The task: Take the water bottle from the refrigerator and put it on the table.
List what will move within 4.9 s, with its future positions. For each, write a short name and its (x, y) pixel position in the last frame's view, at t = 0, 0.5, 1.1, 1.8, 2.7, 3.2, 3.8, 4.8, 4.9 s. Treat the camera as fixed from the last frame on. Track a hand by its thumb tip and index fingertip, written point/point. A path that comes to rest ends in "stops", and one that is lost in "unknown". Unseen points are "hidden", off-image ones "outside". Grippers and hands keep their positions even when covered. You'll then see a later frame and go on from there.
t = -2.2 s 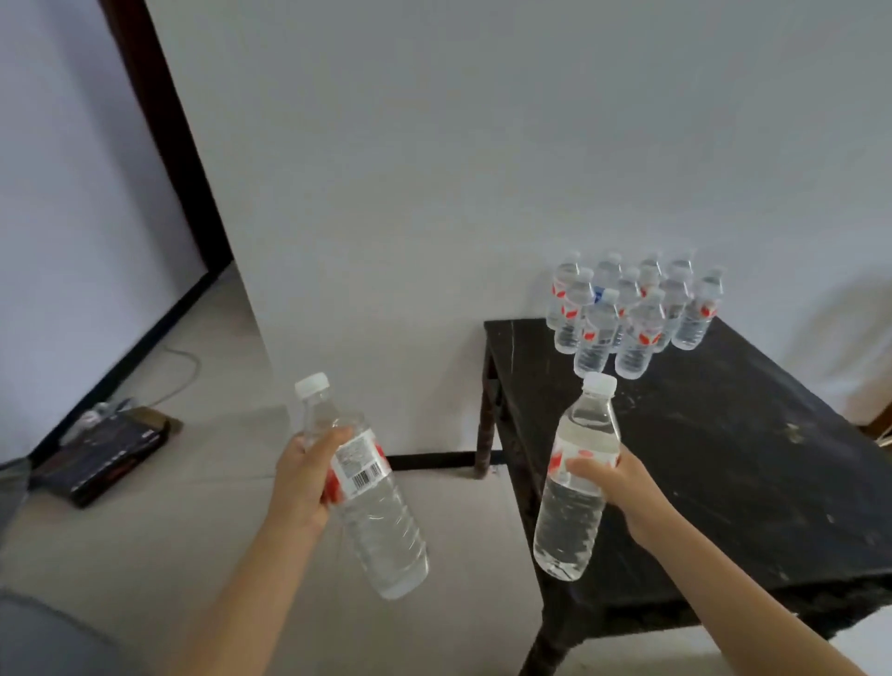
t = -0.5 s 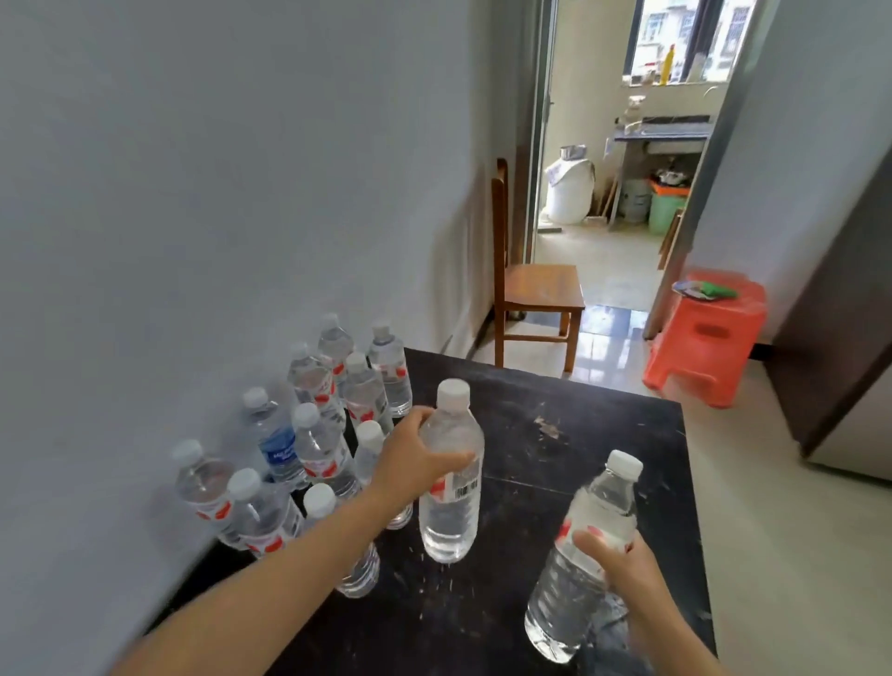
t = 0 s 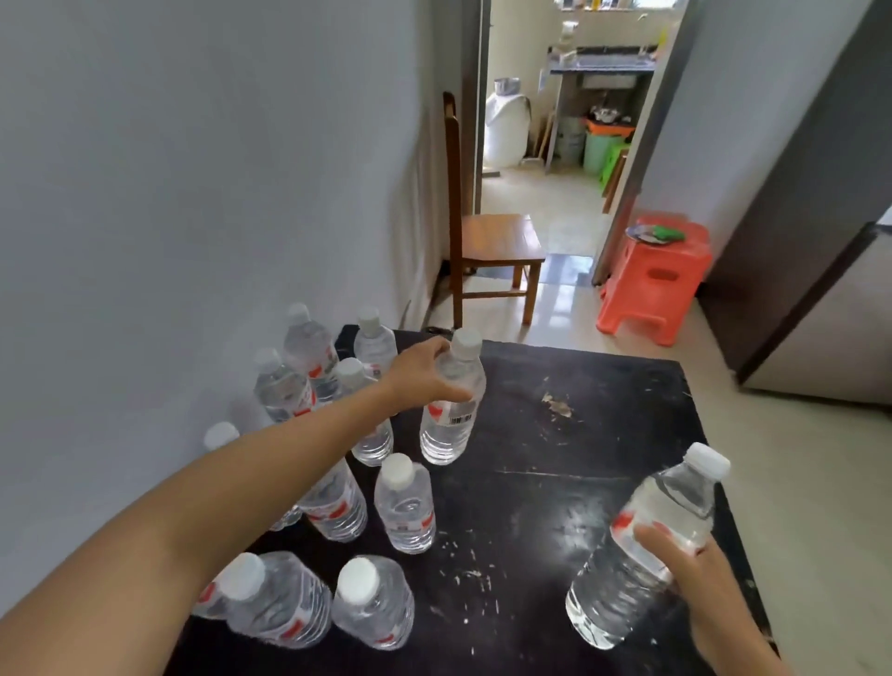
clear water bottle with red label: (452, 400) (445, 432) (433, 422) (429, 419) (431, 447) (431, 447) hidden hidden hidden
clear water bottle with red label: (645, 549) (624, 510) (544, 422) (440, 358) (445, 383) (445, 383) hidden hidden hidden
left hand: (477, 395)/(460, 352) (452, 434)/(454, 393) (426, 403)/(441, 364) (425, 392)/(450, 361) (454, 421)/(453, 366) (577, 516)/(585, 451) unknown
right hand: (628, 525)/(635, 504) (608, 493)/(620, 482) (519, 421)/(528, 405) (424, 382)/(444, 352) (590, 434)/(594, 381) outside unknown

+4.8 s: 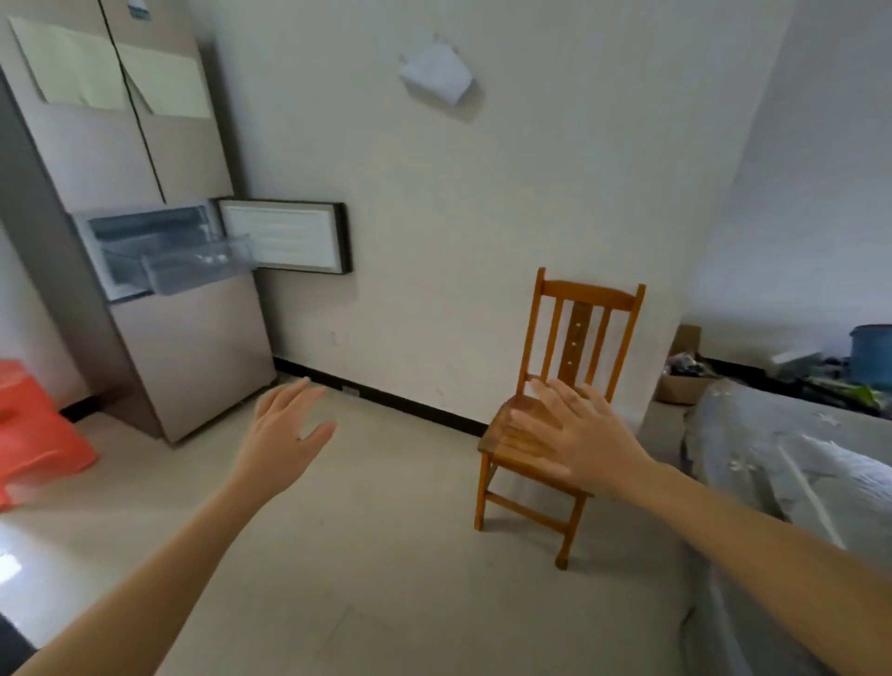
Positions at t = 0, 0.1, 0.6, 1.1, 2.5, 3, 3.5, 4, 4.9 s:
left hand: (329, 419)/(320, 385) (320, 386)/(310, 356) (346, 321)/(337, 305) (356, 275)/(345, 264) (236, 226)/(225, 220) (206, 229)/(195, 224) (172, 219)/(164, 216) (183, 236)/(179, 237) (193, 262)/(194, 257)
right hand: (542, 476)/(520, 416) (516, 425)/(500, 376) (484, 351)/(468, 315) (455, 290)/(443, 259) (314, 230)/(306, 214) (275, 236)/(265, 224) (232, 214)/(223, 202) (238, 235)/(227, 227) (212, 253)/(206, 252)

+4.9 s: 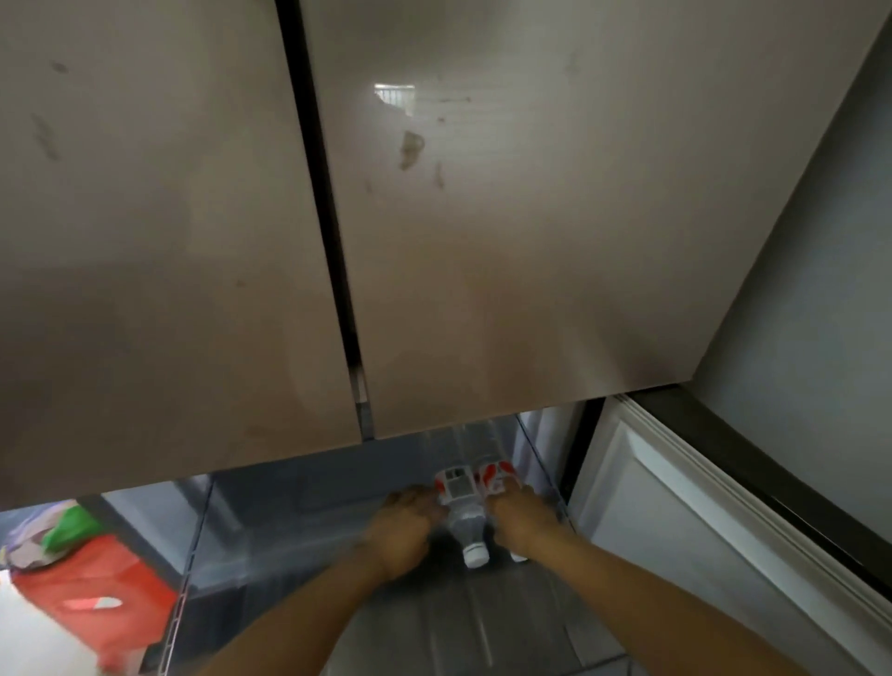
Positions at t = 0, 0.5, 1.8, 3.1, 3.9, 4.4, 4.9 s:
clear water bottle with red label: (459, 495) (443, 490) (368, 542) (380, 668) hidden hidden hidden
clear water bottle with red label: (498, 484) (496, 499) (484, 535) outside hidden hidden hidden
left hand: (426, 554)/(447, 513) (436, 565)/(449, 555) (381, 608)/(401, 548) (410, 660)/(336, 605) unknown
right hand: (501, 520)/(492, 490) (510, 589)/(492, 563) (477, 561)/(463, 514) outside/(630, 573) unknown

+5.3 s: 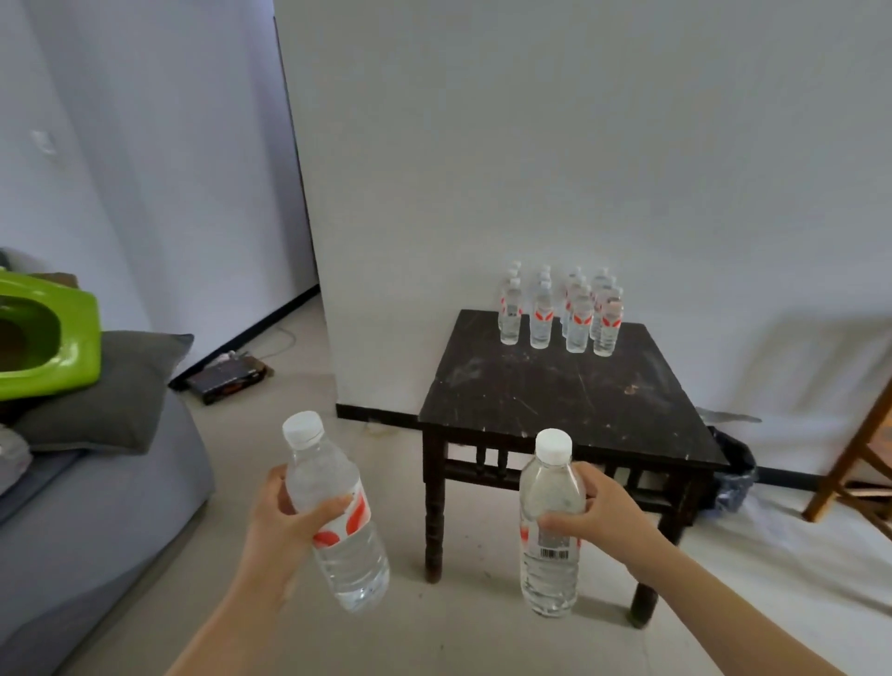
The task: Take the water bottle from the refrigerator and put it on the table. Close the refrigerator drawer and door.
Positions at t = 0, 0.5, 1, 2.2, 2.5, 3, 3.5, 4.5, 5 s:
clear water bottle with red label: (336, 513) (289, 414) (369, 358) (505, 316) (508, 317) (506, 319) (505, 322) hidden hidden
clear water bottle with red label: (552, 525) (409, 419) (468, 379) (544, 317) (543, 320) (543, 325) (541, 326) hidden hidden
left hand: (350, 499)/(317, 463) (303, 400)/(281, 385) (382, 351)/(369, 343) (512, 322)/(507, 309) (510, 326)/(512, 311) (512, 327)/(505, 314) (493, 333)/(485, 327) (439, 390)/(456, 395) (373, 521)/(394, 536)
right hand: (530, 521)/(543, 477) (403, 416)/(417, 396) (463, 377)/(482, 370) (539, 326)/(548, 314) (542, 328)/(544, 321) (543, 335)/(551, 323) (552, 351)/(565, 350) (331, 474)/(351, 494) outside

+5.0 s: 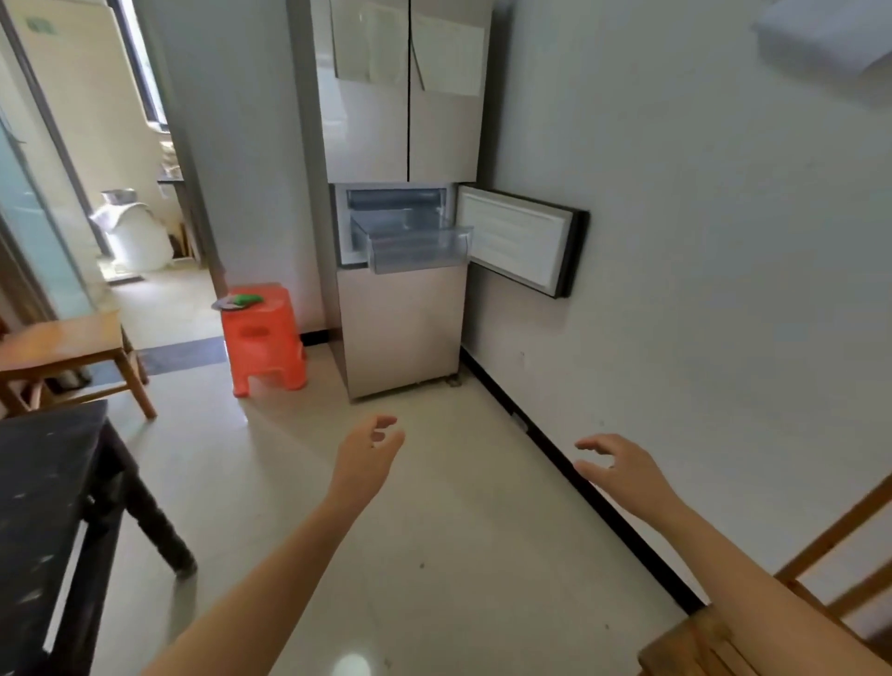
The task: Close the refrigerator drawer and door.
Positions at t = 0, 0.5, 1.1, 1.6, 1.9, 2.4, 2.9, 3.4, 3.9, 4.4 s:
left hand: (398, 428)/(397, 417) (408, 333)/(406, 329) (424, 284)/(423, 281) (401, 265)/(401, 263) (391, 259)/(392, 257) (386, 254)/(388, 253) (379, 240)/(379, 242) (374, 239)/(370, 243) (372, 232)/(376, 232) (369, 228)/(373, 227)
right hand: (574, 464)/(569, 443) (554, 348)/(552, 340) (536, 302)/(534, 299) (492, 271)/(489, 270) (474, 258)/(472, 258) (461, 249)/(460, 251) (449, 232)/(450, 237) (451, 233)/(451, 236) (444, 228)/(445, 227) (439, 223)/(439, 224)

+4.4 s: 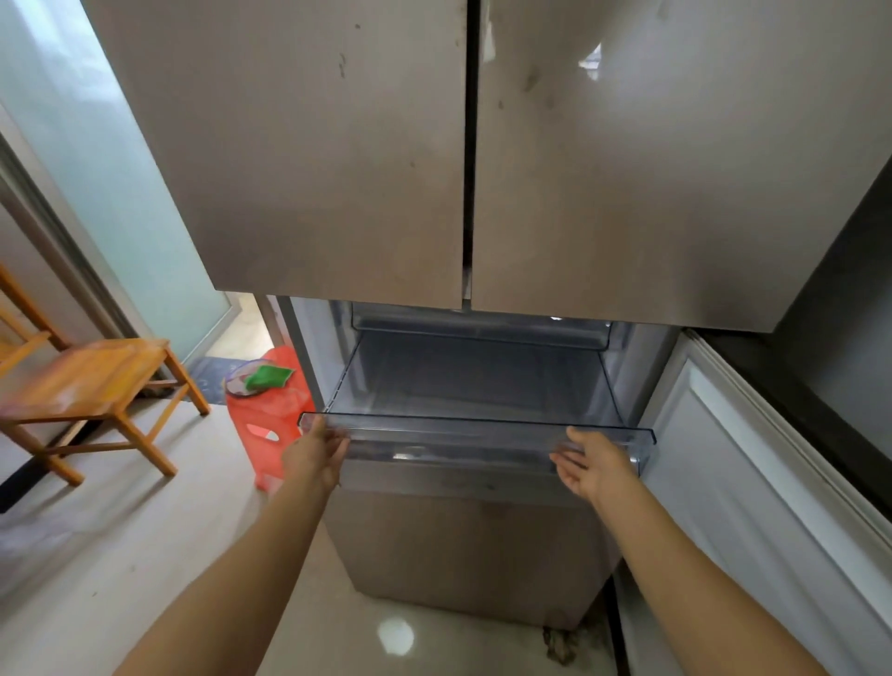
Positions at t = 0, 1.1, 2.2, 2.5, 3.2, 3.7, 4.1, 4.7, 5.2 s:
clear plastic refrigerator drawer: (474, 425) (474, 378) (459, 380) (459, 380) (459, 380) (459, 380) (459, 380) (459, 380) hidden
middle refrigerator door: (774, 509) (774, 509) (774, 509) (774, 509) outside hidden outside (383, 528) (426, 437)
left hand: (324, 415)/(326, 422) (358, 345)/(360, 347) (336, 442)/(344, 452) (320, 518)/(320, 529) outside outside outside (153, 523)/(174, 487) (260, 418)/(249, 346)
right hand: (561, 434)/(556, 440) (548, 362)/(546, 366) (550, 479)/(557, 488) (631, 621)/(639, 630) unknown

